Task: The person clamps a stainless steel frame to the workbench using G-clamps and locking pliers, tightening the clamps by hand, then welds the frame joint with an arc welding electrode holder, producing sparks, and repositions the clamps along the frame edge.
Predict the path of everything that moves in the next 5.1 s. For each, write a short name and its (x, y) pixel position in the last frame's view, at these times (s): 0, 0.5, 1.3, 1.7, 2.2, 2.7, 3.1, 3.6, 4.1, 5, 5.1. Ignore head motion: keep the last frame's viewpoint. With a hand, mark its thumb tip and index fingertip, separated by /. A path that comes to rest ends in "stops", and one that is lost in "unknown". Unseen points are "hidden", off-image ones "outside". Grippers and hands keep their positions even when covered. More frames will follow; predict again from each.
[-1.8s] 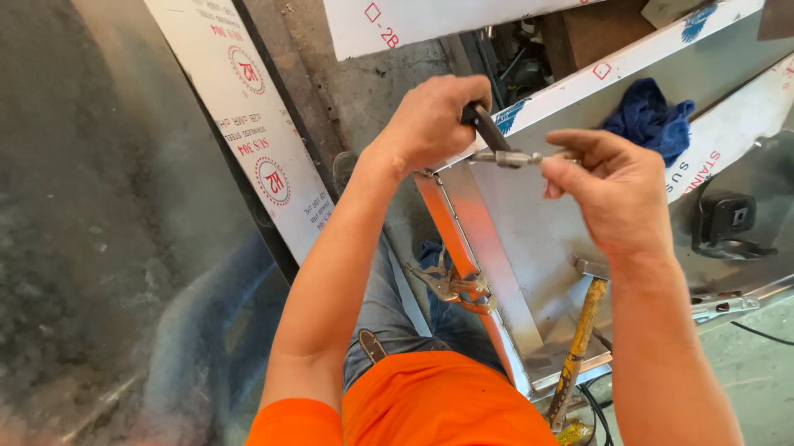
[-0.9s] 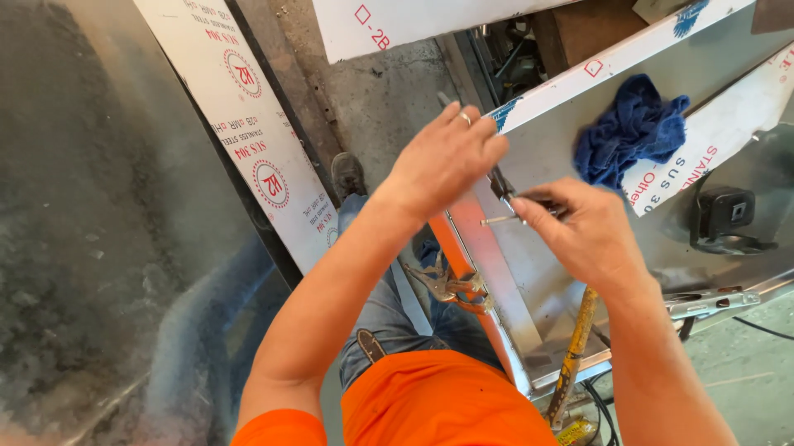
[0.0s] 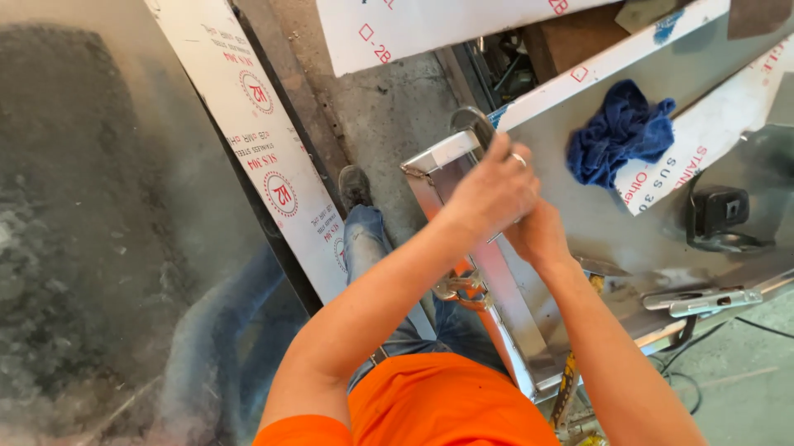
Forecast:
G-clamp with silver screw: (491, 149) (508, 167) (503, 121) (491, 125) (490, 129) (494, 125) (503, 137) (517, 163) (534, 173) (517, 162) (513, 165)
left hand: (521, 189)/(518, 182) (481, 154)/(498, 145) (503, 66)/(465, 98) (493, 69)/(456, 101) (485, 70)/(451, 102) (501, 68)/(462, 97) (516, 83)/(474, 108) (538, 114)/(528, 126) (558, 117)/(548, 130) (530, 106)/(499, 128) (527, 108)/(494, 132)
right hand: (504, 213)/(507, 201) (534, 192)/(543, 174) (554, 133)/(552, 118) (526, 158)/(565, 116) (489, 151)/(507, 113) (488, 152)/(503, 103) (492, 157)/(512, 98) (494, 173)/(507, 156) (517, 169)/(534, 147) (493, 176)/(511, 143) (501, 183)/(511, 142)

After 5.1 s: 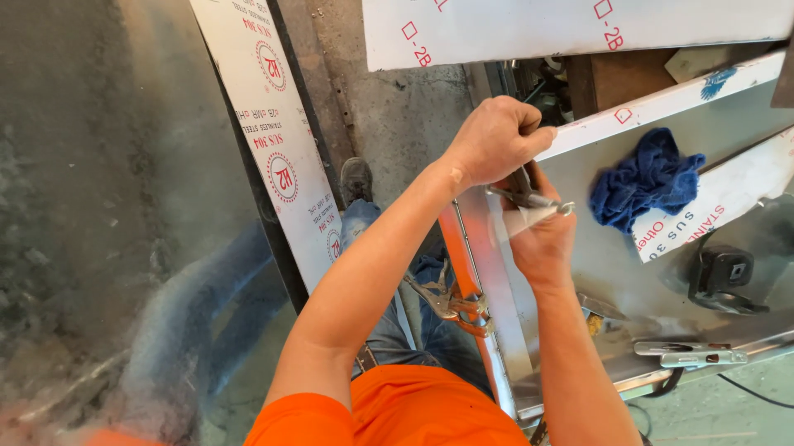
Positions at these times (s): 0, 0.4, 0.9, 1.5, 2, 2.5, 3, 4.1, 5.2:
G-clamp with silver screw: (520, 181) (520, 175) (502, 157) (526, 183) (469, 187) (491, 170) (489, 178) (474, 167) (500, 159)
left hand: (550, 130)/(511, 144) (547, 126)/(506, 137) (518, 111)/(477, 125) (547, 133)/(521, 150) (481, 135)/(455, 152) (503, 110)/(477, 136) (497, 120)/(479, 141) (480, 112)/(451, 132) (519, 103)/(480, 127)
right hand: (503, 196)/(524, 159) (494, 197)/(536, 140) (489, 182)/(507, 150) (502, 195)/(529, 158) (465, 199)/(471, 179) (485, 190)/(496, 155) (480, 191)/(492, 151) (466, 181)/(478, 173) (492, 185)/(508, 148)

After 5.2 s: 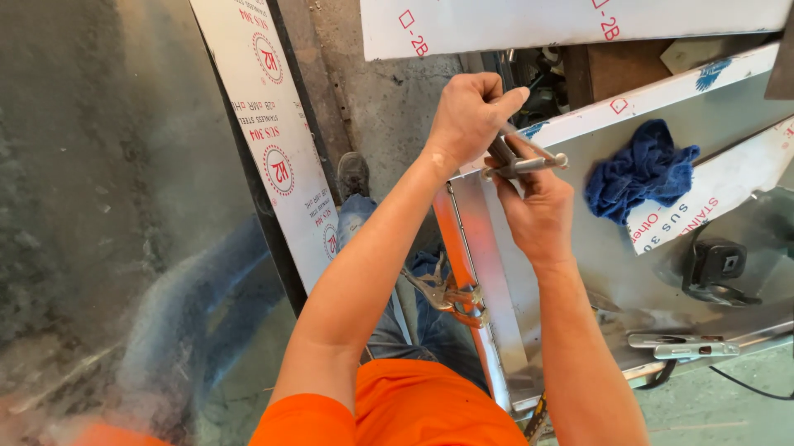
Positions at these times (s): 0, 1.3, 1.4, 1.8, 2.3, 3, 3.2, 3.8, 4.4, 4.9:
G-clamp with silver screw: (502, 151) (536, 163) (533, 170) (510, 211) (541, 207) (483, 237) (489, 240) (459, 221) (462, 211) (468, 210)
left hand: (523, 91)/(482, 118) (595, 232)/(584, 237) (610, 241)/(597, 246) (518, 180)/(494, 197) (549, 181)/(532, 177) (478, 221)/(471, 217) (476, 242)/(485, 221) (461, 225)/(464, 210) (459, 214)/(466, 197) (468, 221)/(471, 201)
right hand: (495, 178)/(511, 140) (513, 217)/(524, 204) (521, 223)/(529, 209) (494, 228)/(490, 208) (513, 213)/(508, 211) (497, 223)/(504, 208) (500, 230)/(511, 216) (510, 238)/(516, 232) (519, 227)/(519, 221) (516, 235)/(516, 231)

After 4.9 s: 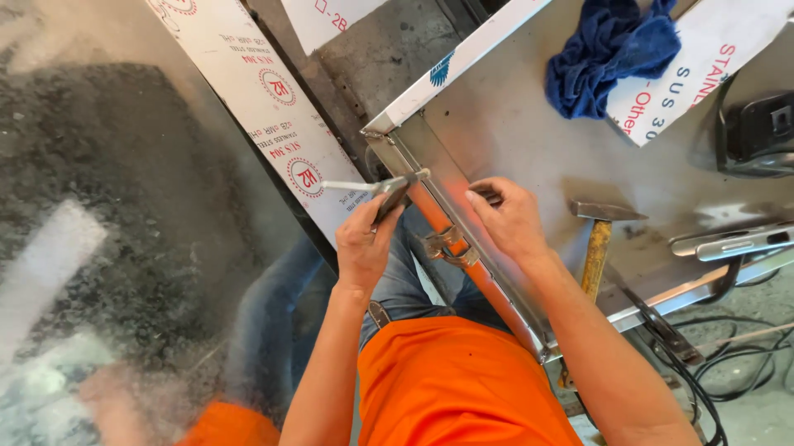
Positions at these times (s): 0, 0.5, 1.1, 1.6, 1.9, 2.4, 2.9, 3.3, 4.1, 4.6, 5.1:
G-clamp with silver screw: (392, 198) (443, 175) (536, 159) (606, 186) (588, 184) (557, 181) (527, 178) (550, 162) (467, 187) (453, 293) (459, 294)
larger black G-clamp: hidden hidden hidden hidden hidden hidden hidden (301, 20) (250, 175) (430, 264) (439, 275)
left hand: (398, 207)/(391, 189) (428, 204)/(423, 193) (496, 197)/(486, 167) (221, 61)/(225, 64) (319, 49)/(316, 49) (391, 79)/(398, 75) (387, 68)/(392, 64) (291, 26)/(290, 34) (211, 213)/(243, 206) (398, 309)/(417, 306) (393, 315)/(427, 312)
right hand: (469, 195)/(473, 189) (447, 227)/(444, 215) (569, 166)/(558, 188) (627, 151)/(610, 176) (658, 197)/(639, 216) (650, 317)/(625, 333) (493, 178)/(483, 200) (507, 181)/(500, 196) (479, 191)/(465, 195) (485, 317)/(474, 304) (488, 312)/(476, 305)

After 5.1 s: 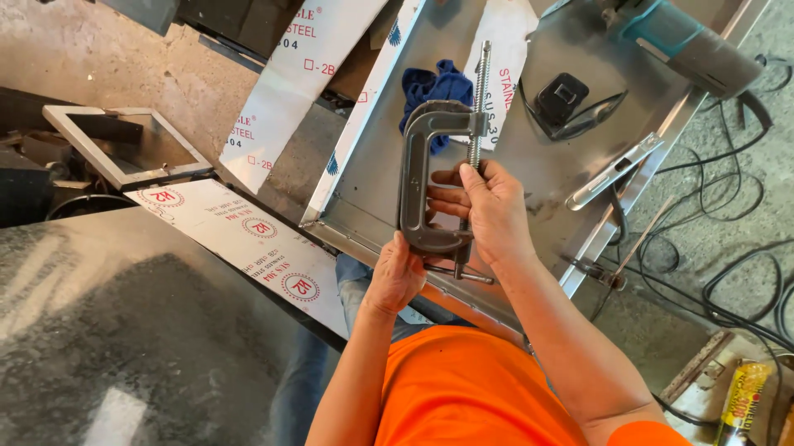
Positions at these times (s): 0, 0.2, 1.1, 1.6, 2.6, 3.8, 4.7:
G-clamp with silver screw: (434, 167) (436, 173) (437, 161) (449, 166) (500, 173) (445, 145) (308, 260)
larger black G-clamp: (419, 176) (419, 179) (444, 203) (438, 190) (182, 196) hidden hidden
left hand: (397, 232)/(429, 218) (415, 237)/(438, 230) (441, 191)/(414, 153) (439, 198)/(409, 142) (163, 198)/(182, 198) (217, 225)/(230, 226) (308, 291)/(302, 277)
right hand: (467, 166)/(457, 171) (470, 170)/(458, 175) (448, 174)/(464, 154) (468, 194)/(483, 173) (508, 148)/(505, 149) (450, 104)/(458, 125) (314, 246)/(302, 226)

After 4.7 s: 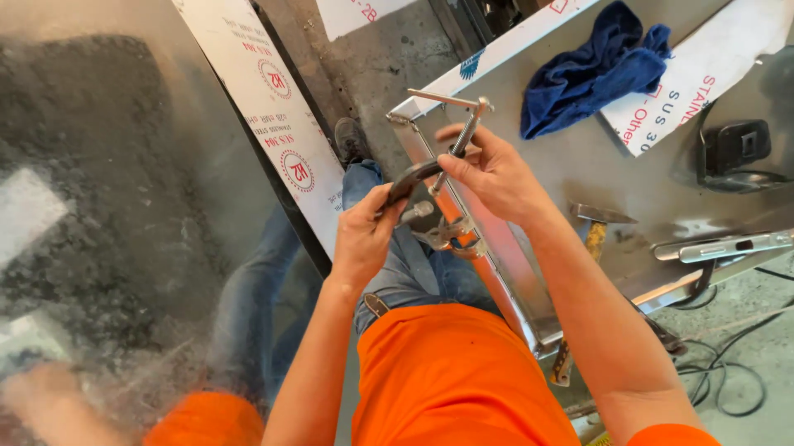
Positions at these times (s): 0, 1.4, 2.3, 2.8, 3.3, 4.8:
G-clamp with silver screw: (424, 173) (415, 153) (413, 172) (421, 164) stops
left hand: (401, 203)/(403, 186) (421, 164)/(409, 152) (417, 176)/(407, 169) stops
right hand: (447, 164)/(443, 137) (435, 157)/(435, 111) (452, 153)/(431, 128) (462, 155)/(456, 140) (383, 195)/(385, 168) (472, 138)/(482, 154)

